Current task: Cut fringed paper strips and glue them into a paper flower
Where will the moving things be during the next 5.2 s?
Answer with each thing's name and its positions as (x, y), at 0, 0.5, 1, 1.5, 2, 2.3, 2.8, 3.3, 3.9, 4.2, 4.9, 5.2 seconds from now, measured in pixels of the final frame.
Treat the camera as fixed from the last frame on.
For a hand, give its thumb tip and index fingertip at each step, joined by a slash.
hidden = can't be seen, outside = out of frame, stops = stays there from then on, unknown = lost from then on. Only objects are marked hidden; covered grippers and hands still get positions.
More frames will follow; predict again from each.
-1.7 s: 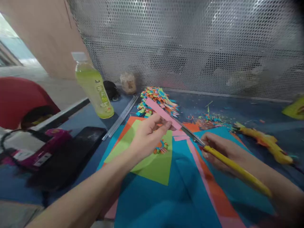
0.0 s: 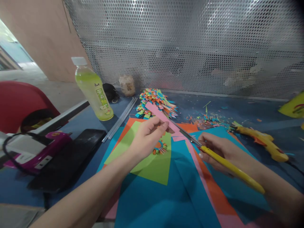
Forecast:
pink paper strip: (162, 117) (162, 117) (164, 116) (165, 118) (166, 118) (166, 119) (168, 121) (169, 121) (170, 123) (170, 124) (172, 126) (173, 126)

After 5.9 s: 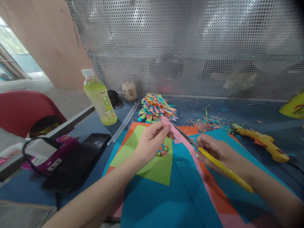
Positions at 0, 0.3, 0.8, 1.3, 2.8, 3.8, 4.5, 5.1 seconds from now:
yellow-handled scissors: (202, 151) (202, 152) (201, 151) (201, 153) (211, 132) (229, 117) (230, 114) (223, 119)
pink paper strip: (176, 132) (178, 134) (179, 136) (181, 139) (189, 169) stops
pink paper strip: (181, 140) (181, 140) (181, 140) (181, 140) (181, 140) (181, 140) (181, 140) (183, 132)
left hand: (170, 126)/(173, 135) (172, 127)/(174, 137) (172, 129)/(175, 139) (175, 131)/(177, 141) (183, 151)/(180, 135) (196, 121)/(197, 120) (203, 128)/(199, 121) (190, 137)/(194, 132)
right hand: (193, 153)/(204, 154) (192, 153)/(204, 154) (191, 153)/(202, 154) (191, 153)/(203, 154) (199, 131)/(213, 132) (219, 112)/(230, 117) (222, 111)/(230, 117) (212, 118)/(226, 121)

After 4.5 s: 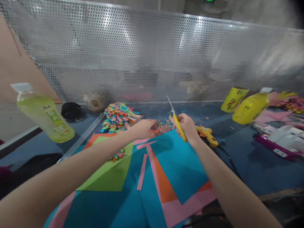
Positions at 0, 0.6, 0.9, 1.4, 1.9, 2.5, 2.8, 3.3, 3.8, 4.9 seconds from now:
yellow-handled scissors: (176, 119) (171, 124) (160, 129) (150, 146) (151, 147) (150, 149) (151, 148) (149, 152) (148, 157) (150, 157)
pink paper strip: (145, 145) (142, 139) (140, 136) (138, 148) (137, 147) (136, 149) (136, 147) (118, 135) (114, 131) (114, 129)
left hand: (160, 133)/(158, 127) (148, 144)/(152, 138) (137, 133)/(134, 129) (132, 145)/(127, 143) (139, 154)/(139, 156) (137, 153)/(139, 156) (139, 154)/(140, 157) (123, 139)/(123, 144) (118, 138)/(121, 142) (118, 139)/(122, 143)
right hand: (169, 117)/(177, 121) (163, 124)/(174, 125) (150, 134)/(160, 130) (140, 156)/(147, 145) (141, 156)/(150, 145) (141, 157)/(149, 147) (143, 156)/(149, 146) (139, 158)/(148, 150) (138, 160)/(147, 157) (139, 165)/(149, 158)

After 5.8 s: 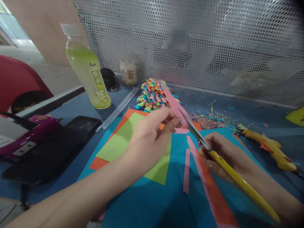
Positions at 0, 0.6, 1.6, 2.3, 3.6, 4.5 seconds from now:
pink paper strip: (174, 105) (171, 102) (173, 107) (174, 107) (176, 111) (173, 108)
left hand: (178, 120)/(180, 128) (180, 119)/(180, 128) (180, 117)/(179, 127) (178, 114)/(177, 124) (179, 116)/(177, 128) (177, 116)/(176, 125)

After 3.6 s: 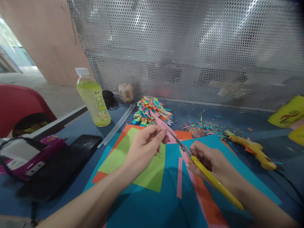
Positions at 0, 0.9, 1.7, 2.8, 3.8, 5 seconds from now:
yellow-handled scissors: (196, 161) (195, 161) (199, 152) (207, 149) (202, 154) (202, 154)
pink paper strip: (164, 127) (162, 125) (186, 157) (167, 118) (175, 129) (175, 130)
left hand: (167, 131)/(166, 140) (165, 130)/(166, 138) (184, 163)/(181, 172) (157, 125)/(160, 125) (168, 132)/(169, 132) (169, 133)/(170, 134)
right hand: (185, 164)/(199, 162) (184, 162)/(198, 161) (188, 160)/(196, 149) (194, 148)/(204, 142) (190, 157)/(197, 150) (189, 154)/(201, 152)

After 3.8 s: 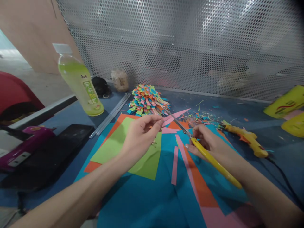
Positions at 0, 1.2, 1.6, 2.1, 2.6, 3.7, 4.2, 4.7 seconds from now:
yellow-handled scissors: (197, 143) (197, 143) (196, 139) (196, 134) (199, 131) (199, 130) stops
pink paper strip: (171, 118) (170, 119) (167, 125) (178, 138) (167, 142) stops
left hand: (163, 121)/(164, 121) (164, 122)/(165, 123) (165, 124)/(166, 126) (176, 138)/(178, 138) (166, 127)/(167, 129) (149, 123)/(150, 106) (155, 123)/(152, 100) unknown
right hand: (185, 146)/(192, 140) (184, 144)/(196, 142) (183, 140)/(198, 138) (179, 137)/(192, 130) (185, 135)/(196, 127) (189, 132)/(200, 128) (190, 130)/(202, 127) (190, 129)/(202, 127)

